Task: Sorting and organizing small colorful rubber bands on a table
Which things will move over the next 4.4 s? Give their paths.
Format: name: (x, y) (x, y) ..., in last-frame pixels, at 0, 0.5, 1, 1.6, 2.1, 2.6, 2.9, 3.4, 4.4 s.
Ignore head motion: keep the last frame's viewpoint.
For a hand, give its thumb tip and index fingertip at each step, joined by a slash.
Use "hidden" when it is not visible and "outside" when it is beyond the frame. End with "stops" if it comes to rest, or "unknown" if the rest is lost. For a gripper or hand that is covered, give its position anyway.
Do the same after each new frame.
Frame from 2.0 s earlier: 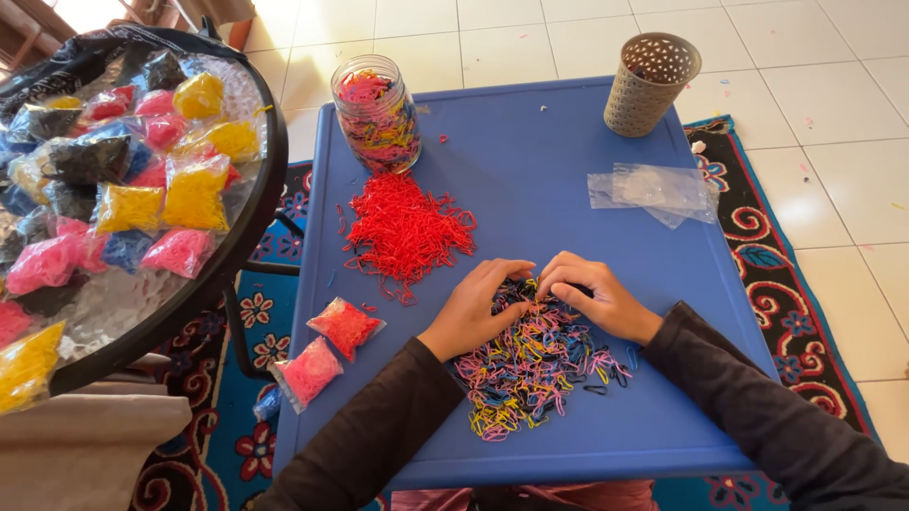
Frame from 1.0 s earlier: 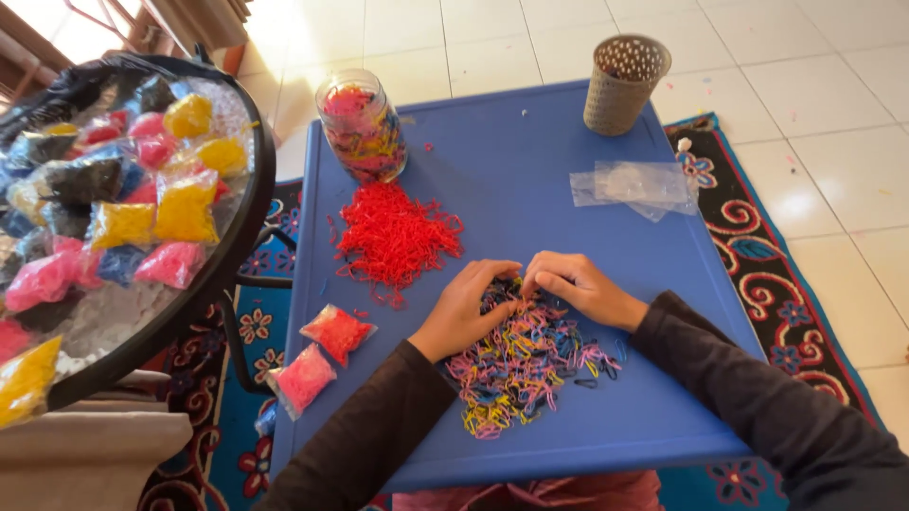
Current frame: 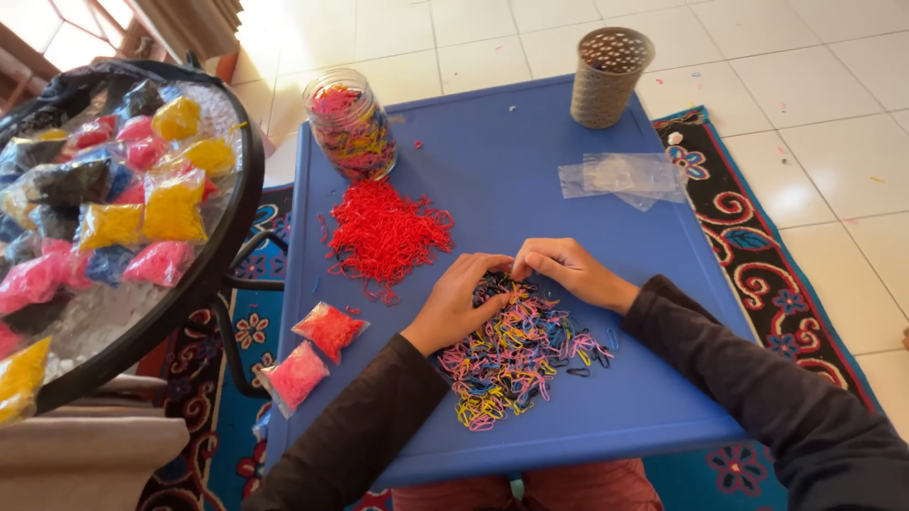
left hand: (506, 296)/(512, 262) (506, 296)/(514, 261) (505, 298)/(513, 263) (503, 298)/(510, 261) (505, 298)/(510, 264) (498, 293)/(508, 256) (492, 289)/(501, 252) (492, 286)/(500, 254) (486, 278)/(495, 252)
right hand: (524, 254)/(516, 279) (527, 250)/(519, 278) (525, 255)/(517, 281) (524, 259)/(519, 285) (531, 264)/(528, 284) (524, 272)/(519, 275) (524, 271)/(521, 265) (519, 267)/(514, 259) (525, 266)/(518, 267)

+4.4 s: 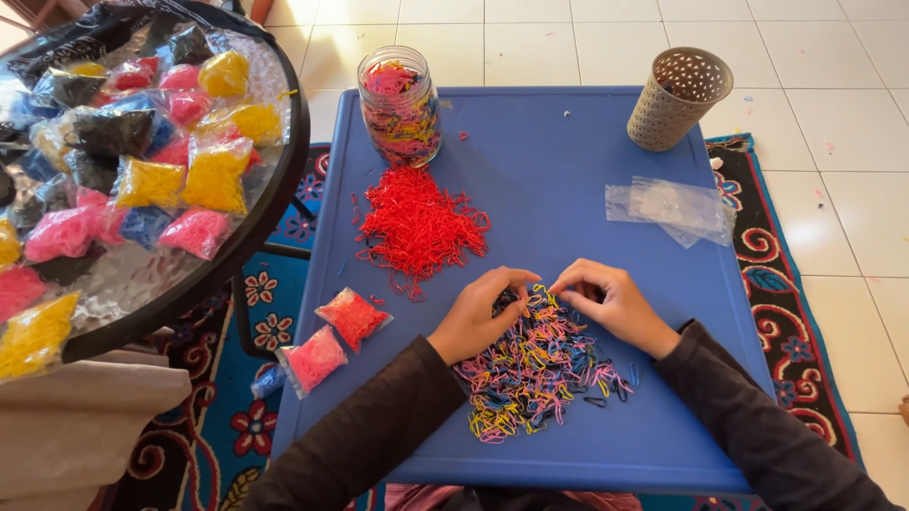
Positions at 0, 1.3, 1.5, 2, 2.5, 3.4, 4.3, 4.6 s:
left hand: (521, 301)/(536, 278) (521, 303)/(537, 282) (521, 304)/(537, 283) (532, 295)/(532, 291) (531, 294)/(530, 293) (527, 298)/(530, 291) (526, 306)/(528, 304) (527, 303)/(528, 303)
right hand: (561, 295)/(555, 296) (556, 286)/(553, 283) (559, 293)/(554, 287) (560, 286)/(556, 280) (548, 300)/(544, 295) (571, 235)/(573, 233) (564, 307)/(563, 301) (563, 311)/(565, 306)

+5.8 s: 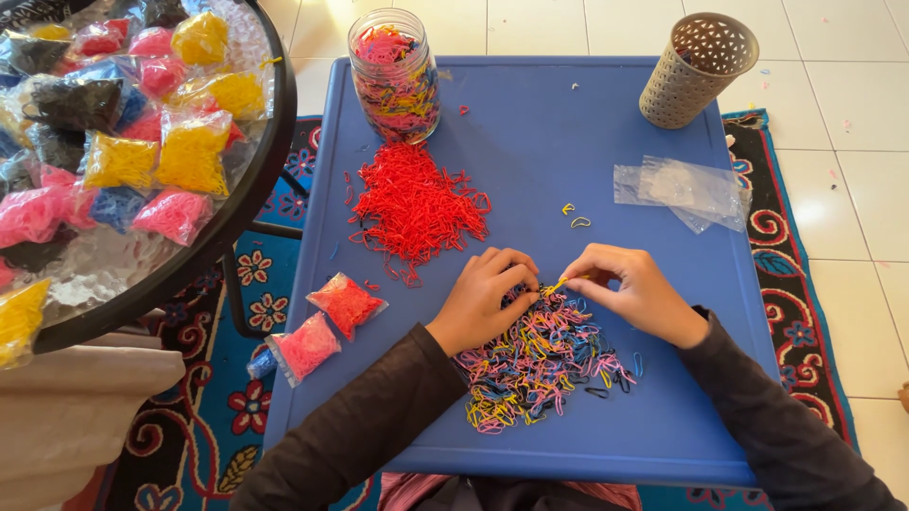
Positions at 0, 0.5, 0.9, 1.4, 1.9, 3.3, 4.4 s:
yellow rubber band: (555, 287) (575, 224) stops
yellow rubber band: hidden hidden hidden hidden (543, 294) (551, 278) (560, 272)
right hand: (568, 283)/(563, 282) (577, 260)/(575, 249) (558, 293)/(558, 291) (559, 303)/(555, 309) (553, 299)/(549, 290) (560, 283)/(563, 281) (568, 279)/(570, 272)

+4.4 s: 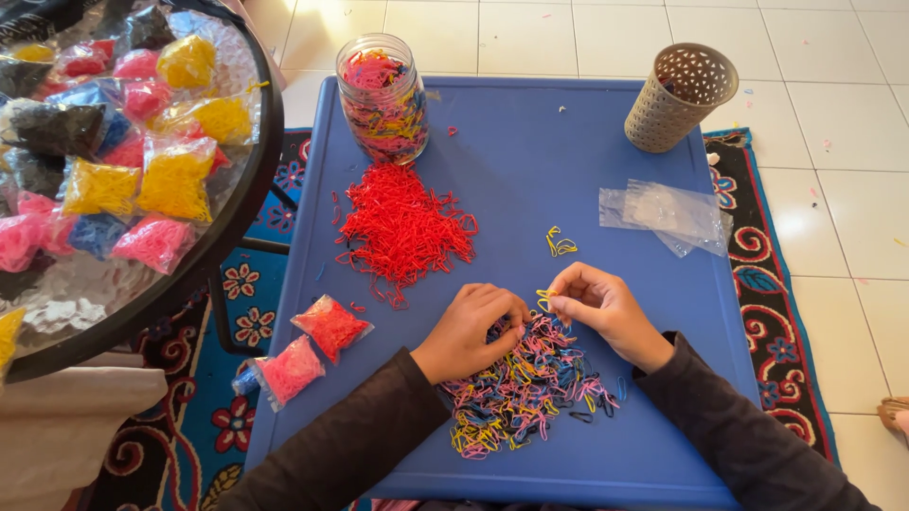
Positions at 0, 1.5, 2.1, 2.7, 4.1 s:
black rubber band: hidden hidden hidden (511, 303) (519, 277)
left hand: (520, 327)/(514, 332) (523, 328)/(531, 308) (518, 317)/(520, 317) (512, 307)/(518, 309) (513, 320)/(507, 317)
right hand: (552, 302)/(554, 295) (539, 315)/(541, 311) (534, 316)/(537, 312) (544, 301)/(545, 296) (522, 316)/(519, 304)

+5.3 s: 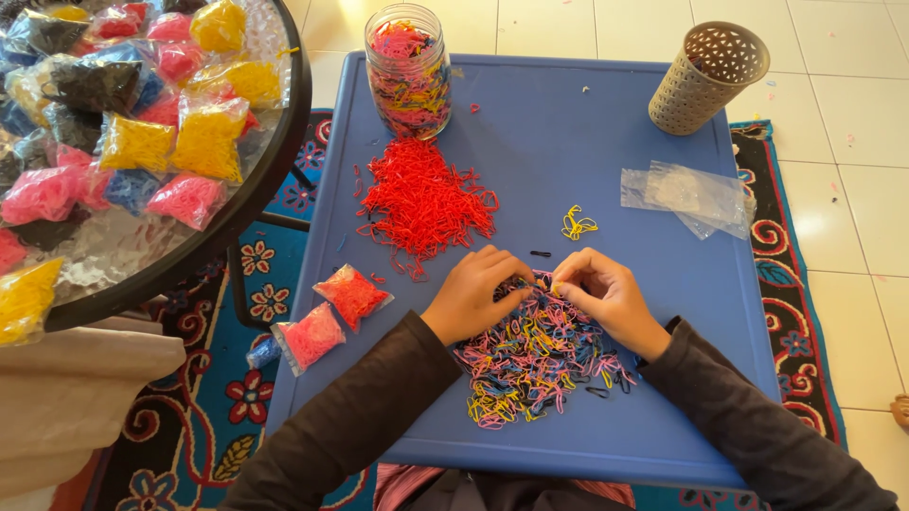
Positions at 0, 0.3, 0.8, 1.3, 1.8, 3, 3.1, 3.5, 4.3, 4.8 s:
yellow rubber band: hidden hidden hidden hidden (543, 283) (572, 251) (573, 251) (572, 232) hidden hidden
right hand: (556, 288)/(560, 280) (550, 289)/(543, 291) (542, 293)/(539, 284) (543, 295)/(540, 290) (548, 286)/(547, 286) (587, 250)/(580, 220) (584, 254)/(571, 241) (579, 256)/(574, 235) (545, 292)/(544, 288) (557, 279)/(561, 276)

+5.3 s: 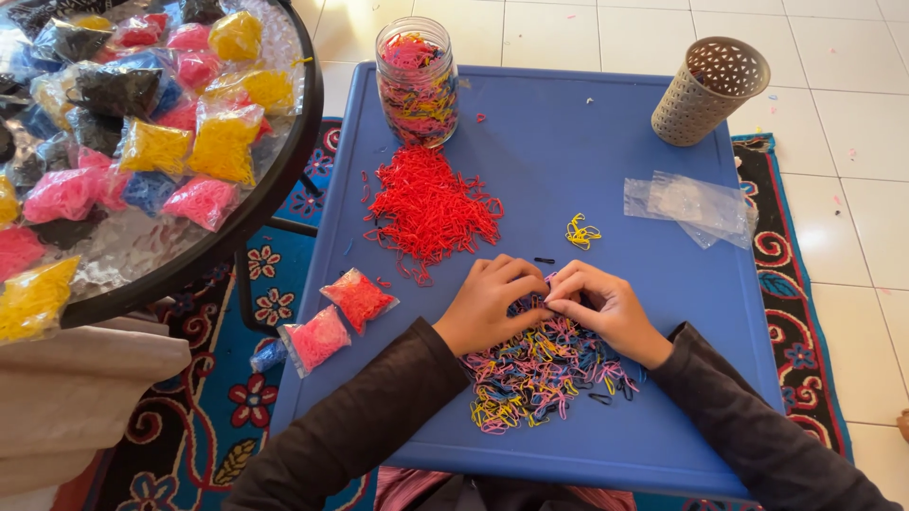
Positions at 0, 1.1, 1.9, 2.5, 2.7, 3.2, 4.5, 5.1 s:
yellow rubber band: hidden hidden (594, 231) (567, 254) (560, 263) (581, 252) (614, 232) (614, 232)
left hand: (548, 311)/(544, 296) (537, 296)/(534, 299) (543, 306)/(546, 276) (541, 299)/(548, 264) (539, 294)/(547, 262) (554, 322)/(559, 268) (546, 357)/(554, 337) (539, 347)/(543, 344)
right hand: (549, 304)/(550, 302) (554, 301)/(550, 298) (599, 237)/(599, 236) (574, 257)/(570, 256) (566, 265)/(561, 264) (584, 255)/(581, 253) (576, 307)/(573, 307) (575, 322)/(577, 322)

